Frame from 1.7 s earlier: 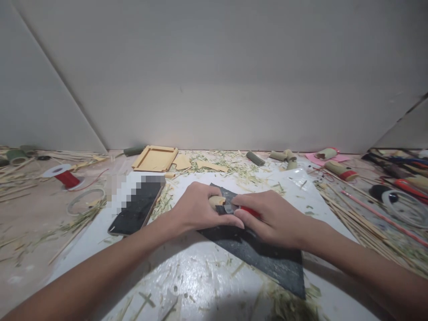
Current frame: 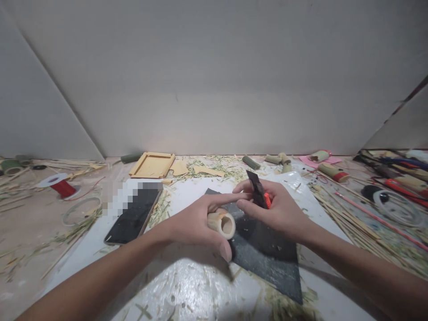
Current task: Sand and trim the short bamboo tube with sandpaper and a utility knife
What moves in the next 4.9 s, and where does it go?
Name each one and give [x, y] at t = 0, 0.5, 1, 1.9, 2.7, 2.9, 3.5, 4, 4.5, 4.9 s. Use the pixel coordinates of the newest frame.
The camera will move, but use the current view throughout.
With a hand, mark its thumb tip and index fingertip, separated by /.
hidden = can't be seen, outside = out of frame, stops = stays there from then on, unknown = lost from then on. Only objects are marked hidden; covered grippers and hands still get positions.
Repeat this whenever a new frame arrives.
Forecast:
short bamboo tube: [221, 223] [225, 228] [226, 230] [228, 230] [229, 209] [223, 199] [217, 199] [218, 200] [219, 203] [217, 204]
red and black utility knife: [261, 194] [263, 195] [265, 194] [262, 194] [262, 189] [265, 185] [247, 203] [245, 213] [248, 224] [248, 221]
left hand: [235, 268]/[252, 197] [242, 273]/[254, 200] [246, 276]/[261, 205] [246, 273]/[260, 210] [240, 218]/[244, 187] [231, 197]/[238, 188] [234, 202]/[229, 192] [233, 218]/[227, 196] [237, 223]/[228, 202] [240, 219]/[227, 202]
right hand: [237, 200]/[234, 196] [238, 201]/[239, 203] [239, 199]/[239, 202] [237, 199]/[239, 200] [241, 189]/[238, 185] [244, 175]/[246, 179] [235, 201]/[247, 214] [230, 216]/[241, 224] [231, 217]/[251, 234] [230, 211]/[248, 230]

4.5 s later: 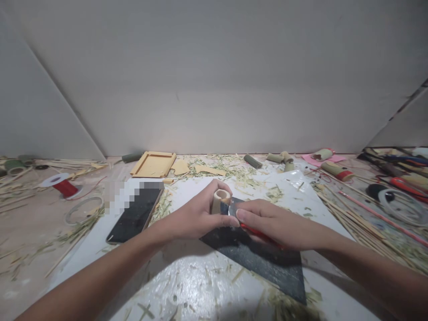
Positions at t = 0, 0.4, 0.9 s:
red and black utility knife: [250, 224] [251, 220] [249, 215]
left hand: [239, 223]/[229, 201] [242, 219]/[229, 202] [241, 213]/[227, 194]
right hand: [233, 216]/[253, 234] [232, 211]/[250, 230] [234, 205]/[251, 225]

